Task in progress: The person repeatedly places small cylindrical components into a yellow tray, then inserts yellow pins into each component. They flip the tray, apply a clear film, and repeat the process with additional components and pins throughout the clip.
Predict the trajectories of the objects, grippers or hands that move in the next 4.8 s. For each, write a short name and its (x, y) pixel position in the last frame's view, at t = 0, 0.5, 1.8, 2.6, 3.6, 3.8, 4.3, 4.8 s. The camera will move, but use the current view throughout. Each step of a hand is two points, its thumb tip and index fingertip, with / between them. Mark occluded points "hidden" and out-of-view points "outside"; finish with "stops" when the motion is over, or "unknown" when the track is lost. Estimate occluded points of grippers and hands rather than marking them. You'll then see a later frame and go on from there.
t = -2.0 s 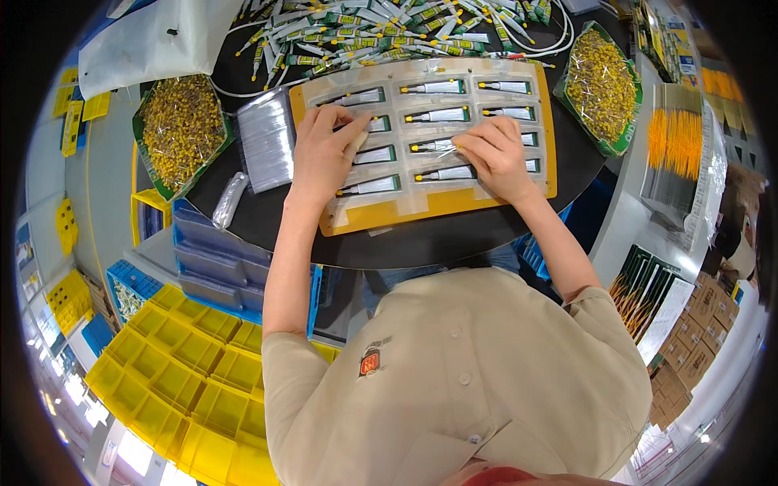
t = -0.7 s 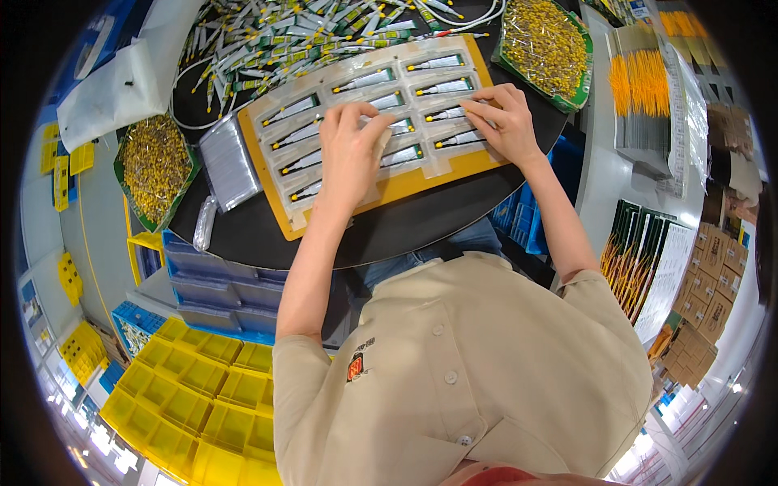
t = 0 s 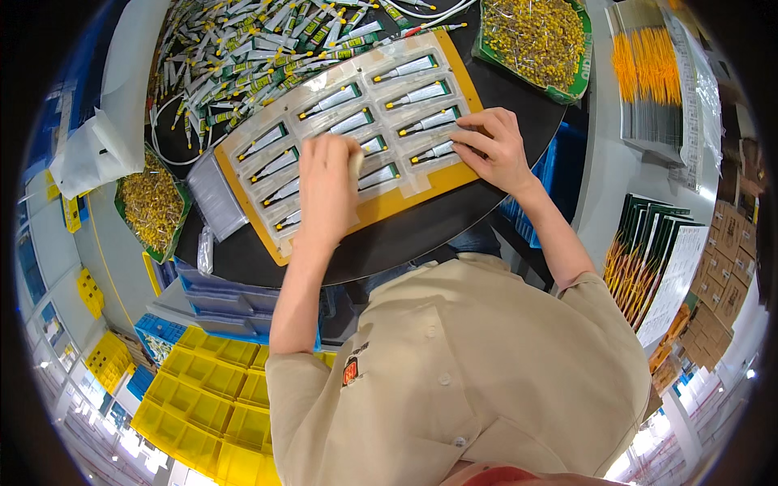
round black turntable: (326, 73) (326, 73) (326, 73) (329, 47) (308, 58) (304, 53) (314, 72) (314, 72)
yellow slotted tray: (356, 137) (356, 137) (356, 137) (343, 147) (148, 187) (154, 158) (206, 42) outside
yellow slotted tray: hidden hidden hidden hidden (467, 76) (416, 115) (351, 157) (351, 157)
printed backing card: hidden (686, 83) (363, 171) (357, 170) (126, 215) (130, 182) (184, 43) outside
printed backing card with tubes: hidden hidden hidden hidden (487, 74) (439, 129) (377, 175) (529, 170)
green bowl of yellow pins: (532, 39) (532, 39) (532, 39) (539, 36) (252, 255) (190, 233) (154, 210) (154, 210)
green bowl of yellow pins: (153, 207) (153, 207) (153, 207) (155, 184) outside outside (542, 23) (542, 23)
left hand: (359, 160)/(360, 157) (377, 211)/(396, 177) (248, 172)/(223, 149) (327, 159)/(308, 120) (362, 278)/(370, 265) (276, 269)/(288, 258) (266, 277)/(276, 284) (275, 249)/(270, 230)
right hand: (461, 144)/(458, 135) (677, 95)/(686, 97) (463, 221)/(440, 225) (570, 88)/(557, 82) (501, 79)/(502, 53) (459, 100)/(452, 70) (386, 146)/(388, 107) (595, 137)/(581, 106)

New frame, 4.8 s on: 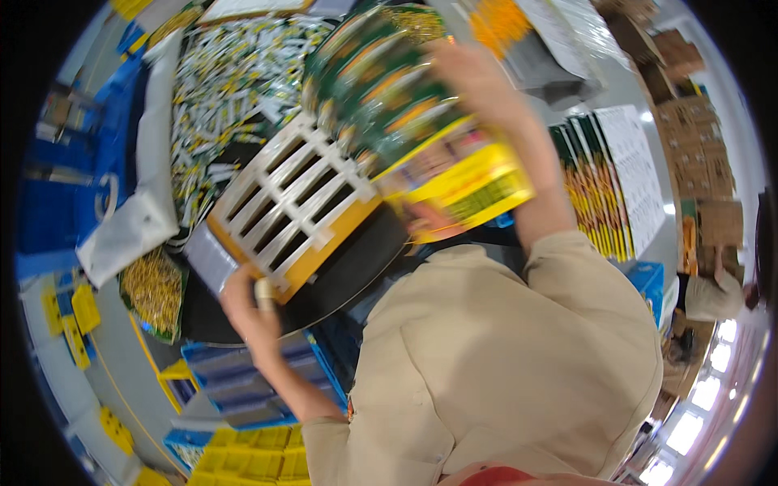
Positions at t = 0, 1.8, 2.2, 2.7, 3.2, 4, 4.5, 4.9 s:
printed backing card with tubes: (413, 122) (604, 134) stops
stack of clear blisters: hidden (246, 251) (263, 246) (282, 262) (299, 283) (300, 219) (347, 235) (366, 239)
left hand: (264, 290)/(255, 272) (243, 235)/(243, 242) (255, 236)/(256, 244) (274, 251)/(273, 259) (288, 270)/(287, 277) (297, 199)/(296, 214) (338, 223)/(333, 231) (354, 223)/(350, 229)
right hand: (444, 74)/(432, 67) (255, 236)/(253, 226) (255, 218)/(247, 212) (261, 217)/(256, 211) (284, 236)/(276, 228) (298, 170)/(290, 163) (319, 189)/(309, 179) (338, 193)/(329, 186)

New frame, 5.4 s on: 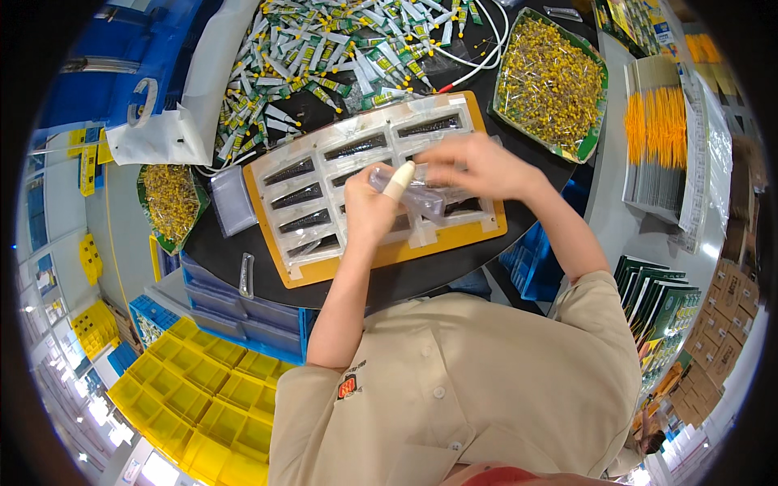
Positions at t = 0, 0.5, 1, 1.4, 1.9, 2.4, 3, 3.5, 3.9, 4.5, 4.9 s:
stack of clear blisters: (407, 192) (439, 245) (313, 263) (217, 272) (219, 264) stops
glue tube with yellow cap: hidden hidden hidden (410, 51) (424, 128) (427, 127) stops
glue tube with yellow cap: hidden hidden hidden hidden hidden (352, 121) (358, 146) stops
glue tube with yellow cap: hidden hidden hidden hidden hidden (335, 98) (299, 190) stops
glue tube with yellow cap: hidden hidden hidden hidden hidden hidden (311, 116) (291, 171) stops
glue tube with yellow cap: hidden hidden hidden hidden hidden hidden hidden (279, 99) (321, 210) (307, 221) (307, 221)
glue tube with yellow cap: hidden hidden hidden hidden hidden hidden hidden hidden (238, 107) (304, 243) (313, 246)
glue tube with yellow cap: hidden hidden hidden hidden hidden hidden hidden hidden hidden (353, 137) (365, 173)
left hand: (416, 178)/(409, 183) (440, 230)/(432, 232) (313, 268)/(310, 255) (222, 232)/(201, 225) (370, 269)/(353, 218) (324, 107)/(338, 93) (293, 200)/(296, 187) (251, 110)/(249, 95) (251, 107)/(243, 94) (315, 249)/(311, 230) (320, 235)/(330, 220)
right hand: (433, 160)/(430, 145) (450, 186)/(450, 178) (462, 200)/(456, 192) (412, 63)/(415, 43) (448, 122)/(438, 115) (373, 110)/(370, 102) (328, 121)/(328, 109) (293, 103)/(286, 88) (324, 216)/(323, 206) (379, 128)/(374, 121) (365, 108)/(360, 101)

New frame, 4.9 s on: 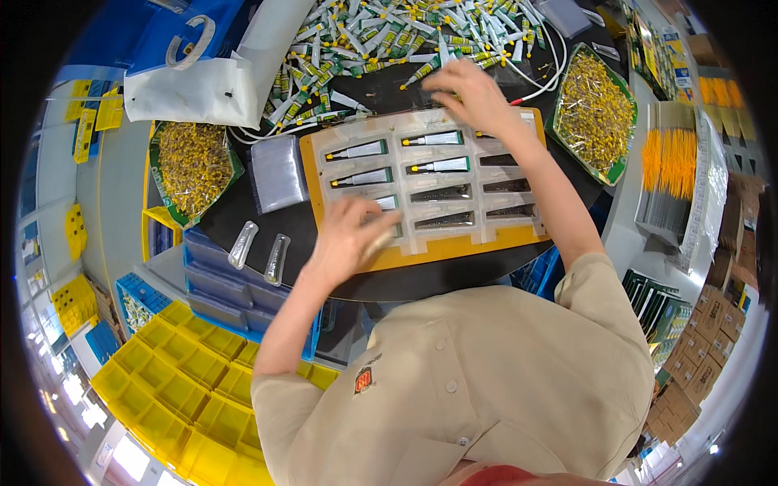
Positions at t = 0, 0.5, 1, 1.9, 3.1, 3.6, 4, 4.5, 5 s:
glue tube with yellow cap: (425, 72) (453, 189) (441, 193) stops
glue tube with yellow cap: hidden (347, 109) (337, 111) (447, 219) stops
glue tube with yellow cap: hidden hidden (450, 41) (506, 160) stops
glue tube with yellow cap: hidden hidden hidden (505, 47) (509, 185) stops
left hand: (376, 222)/(393, 208) (337, 105)/(347, 100) (318, 108)/(331, 105) (442, 228)/(438, 213) (447, 227)/(449, 178) (494, 243)/(515, 203) (535, 145)/(554, 115) (601, 104)/(606, 92) (595, 124)/(604, 97)
right hand: (436, 103)/(432, 95) (459, 185)/(461, 180) (459, 61)/(457, 47) (501, 56)/(504, 46) (517, 199)/(518, 196) (561, 120)/(554, 104) (569, 115)/(567, 103) (603, 117)/(601, 100) (618, 116)/(616, 108)

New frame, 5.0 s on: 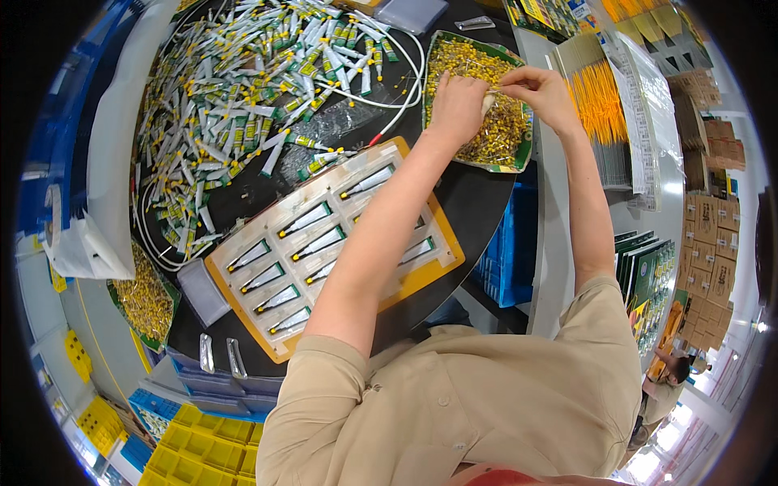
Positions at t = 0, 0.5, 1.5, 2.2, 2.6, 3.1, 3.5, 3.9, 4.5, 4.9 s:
bunch of yellow pins: (492, 92) (419, 123) (309, 311) (285, 308) (293, 277) (315, 203) (310, 206) (133, 303) hidden hidden
left hand: (484, 112)/(483, 76) (410, 141)/(416, 128) (298, 323)/(296, 316) (284, 327)/(279, 314) (292, 295)/(289, 282) (304, 222)/(306, 206) (301, 214)/(304, 200) (137, 300)/(129, 297) (260, 315)/(257, 306) (295, 315)/(290, 299)
right hand: (503, 91)/(499, 83) (429, 125)/(423, 117) (266, 252)/(257, 254) (274, 239)/(268, 235) (293, 274)/(283, 267) (384, 175)/(384, 170) (406, 203)/(403, 195) (338, 234)/(335, 227) (363, 271)/(359, 266) (402, 230)/(397, 223)

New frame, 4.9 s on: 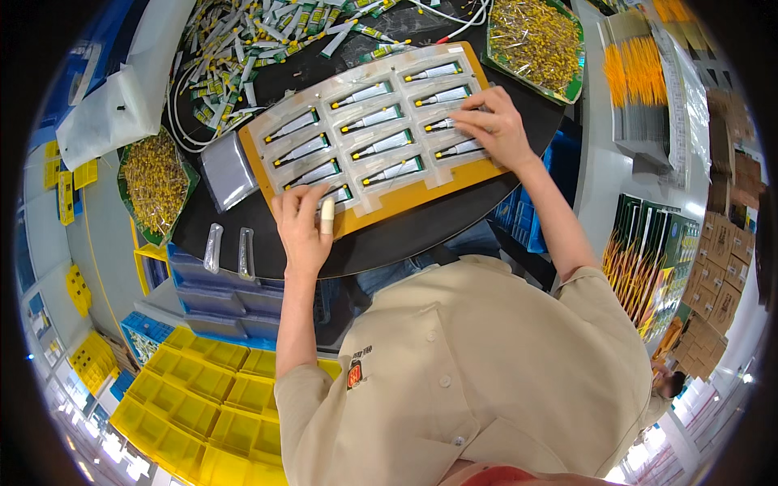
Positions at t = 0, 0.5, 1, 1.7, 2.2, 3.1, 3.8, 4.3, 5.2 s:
round black turntable: (340, 61) (340, 61) (340, 61) (340, 61) (340, 61) (340, 61) (339, 62) (336, 53) (329, 45)
yellow slotted tray: (377, 134) (377, 134) (377, 134) (377, 134) (377, 134) (377, 134) (375, 141) (322, 161) (420, 101)
printed backing card: hidden hidden hidden hidden (680, 84) (393, 133) (385, 165) (320, 184) hidden
green bowl of yellow pins: (156, 185) (156, 185) (156, 185) (156, 185) (156, 185) (156, 185) (152, 184) (135, 160) outside
green bowl of yellow pins: (534, 44) (534, 44) (534, 44) (534, 44) (534, 44) (534, 44) (535, 39) (519, 89) (194, 200)
stack of clear blisters: (213, 248) (213, 248) (213, 248) (213, 248) (213, 248) (213, 248) (209, 246) (164, 219) hidden
left hand: (326, 203)/(326, 181) (356, 205)/(352, 170) (386, 198)/(391, 163) (390, 136)/(370, 99) (219, 195)/(199, 177) (240, 159)/(216, 136) (352, 156)/(330, 120) (300, 131)/(273, 105) (236, 263)/(248, 251)
right hand: (456, 128)/(453, 119) (456, 76)/(459, 74) (487, 145)/(490, 138) (483, 152)/(469, 130) (657, 93)/(671, 92) (495, 199)/(476, 197) (591, 108)/(581, 102) (535, 146)/(522, 135) (465, 108)/(452, 85)

